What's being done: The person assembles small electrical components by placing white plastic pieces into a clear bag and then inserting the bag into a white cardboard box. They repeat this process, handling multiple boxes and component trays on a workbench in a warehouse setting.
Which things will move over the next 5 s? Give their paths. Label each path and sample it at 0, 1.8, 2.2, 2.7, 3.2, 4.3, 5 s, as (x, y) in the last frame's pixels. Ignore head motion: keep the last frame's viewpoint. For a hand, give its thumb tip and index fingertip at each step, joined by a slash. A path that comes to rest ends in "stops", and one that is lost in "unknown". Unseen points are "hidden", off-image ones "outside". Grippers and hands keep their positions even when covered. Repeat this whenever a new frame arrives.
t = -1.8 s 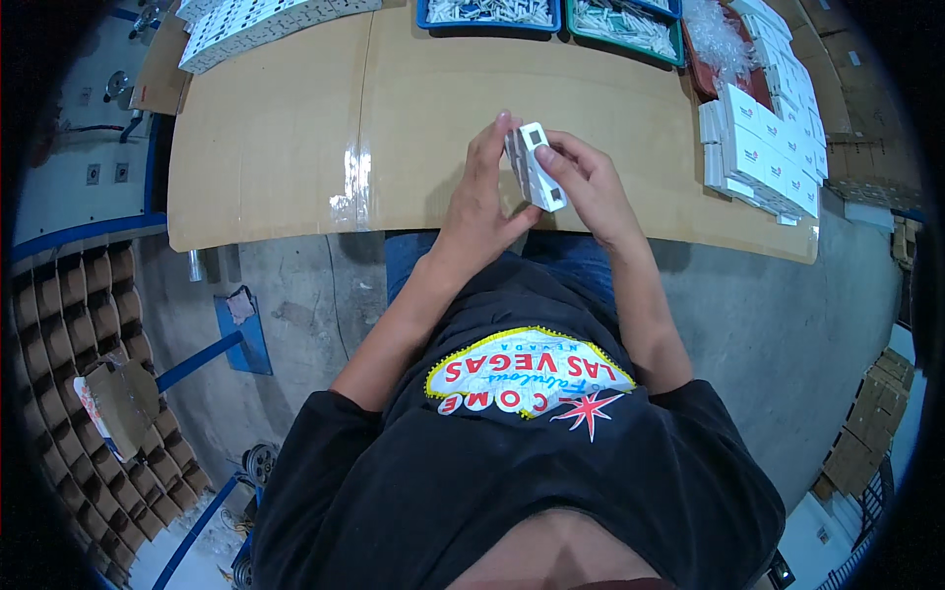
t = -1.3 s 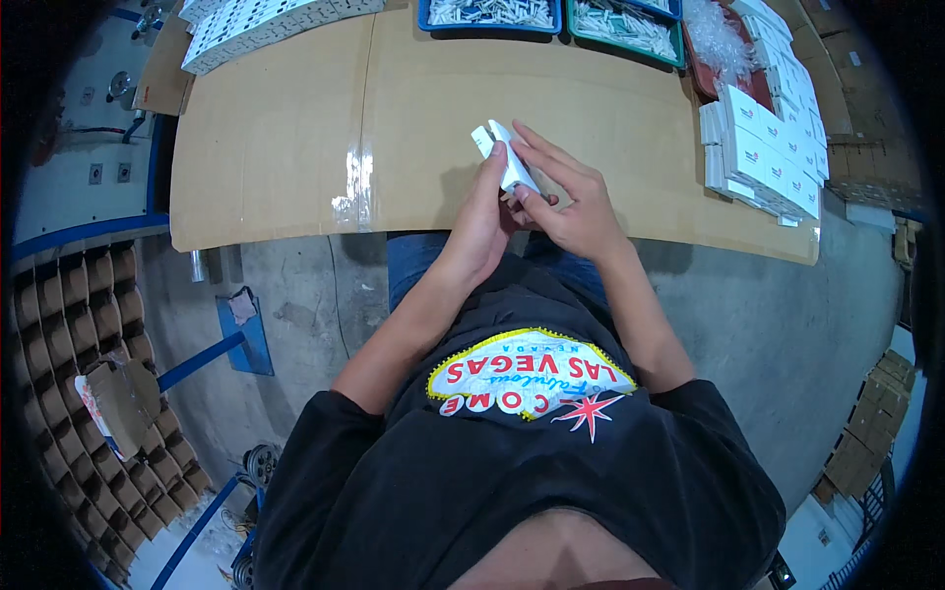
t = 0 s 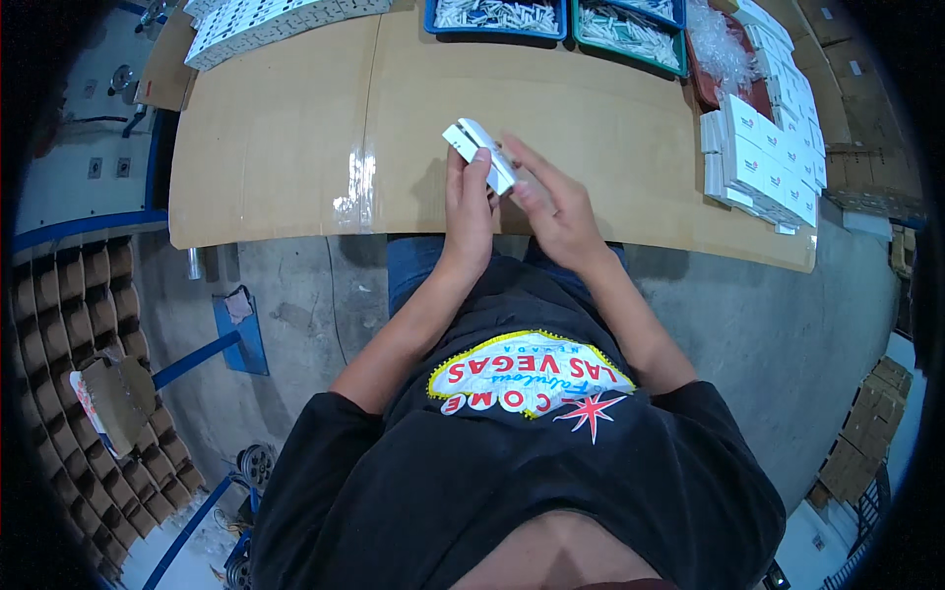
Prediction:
small white box base with compartments: (470, 153) (481, 183) (482, 191) (460, 173) (460, 174) (473, 148) (505, 171)
white square box lid: (487, 152) (500, 177) (490, 180) (474, 167) (473, 168) (494, 144) (523, 175)
left hand: (477, 153)/(478, 135) (502, 204)/(470, 134) (432, 144)/(494, 148) (442, 146)/(493, 152) (442, 150)/(491, 155) (488, 156)/(476, 126) (491, 157)/(519, 156)
right hand: (510, 187)/(509, 143) (508, 152)/(481, 157) (505, 214)/(499, 155) (493, 204)/(485, 165) (496, 198)/(487, 165) (509, 174)/(500, 137) (506, 213)/(511, 138)

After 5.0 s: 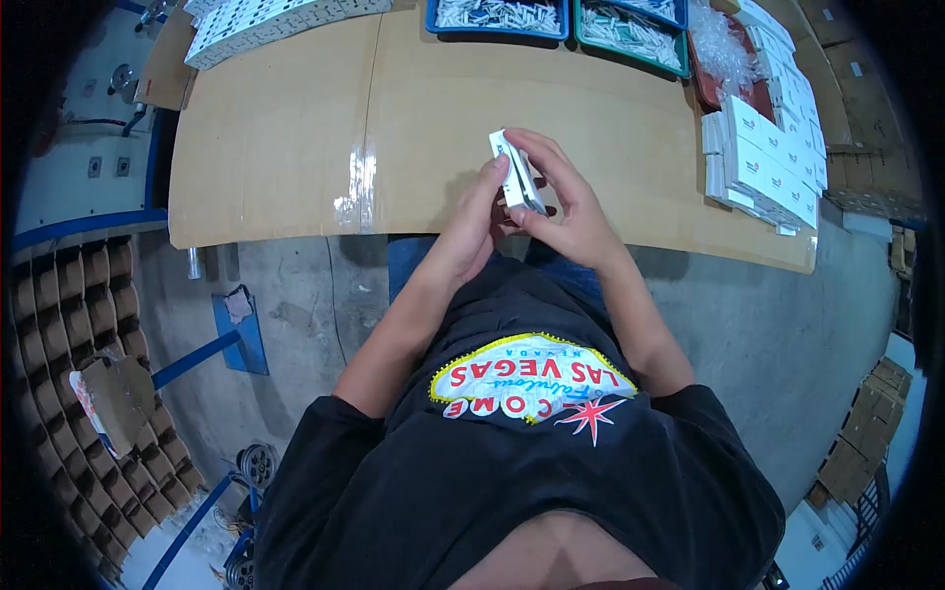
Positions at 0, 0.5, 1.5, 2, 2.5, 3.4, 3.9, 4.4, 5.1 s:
small white box base with compartments: (508, 171) (495, 173) (490, 171) (481, 156) (503, 161) (510, 167) (486, 160) (472, 154) (479, 147)
white square box lid: (526, 176) (508, 169) (504, 162) (498, 157) (514, 154) (547, 157) (566, 150) (553, 159) (586, 158)
left hand: (493, 158)/(521, 156) (484, 152)/(496, 136) (477, 164)/(484, 132) (482, 172)/(465, 119) (483, 148)/(498, 147) (509, 159)/(541, 160) (499, 174)/(466, 127) (473, 189)/(439, 129) (469, 189)/(433, 132)
right hand: (509, 214)/(514, 139) (498, 196)/(506, 142) (512, 181)/(509, 145) (508, 194)/(505, 139) (524, 188)/(523, 144) (589, 177)/(543, 123) (577, 157)/(579, 134) (558, 166)/(553, 136) (636, 139)/(637, 125)

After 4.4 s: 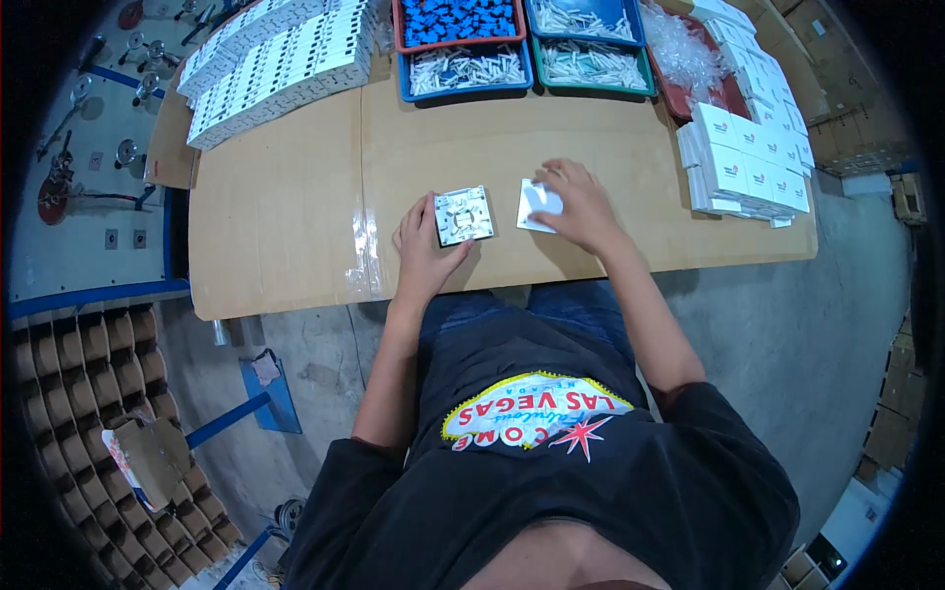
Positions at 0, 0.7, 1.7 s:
white square box lid: (539, 206) (569, 200) (569, 200)
right hand: (545, 211)/(536, 184) (613, 172)/(613, 157) (707, 45)/(711, 48)

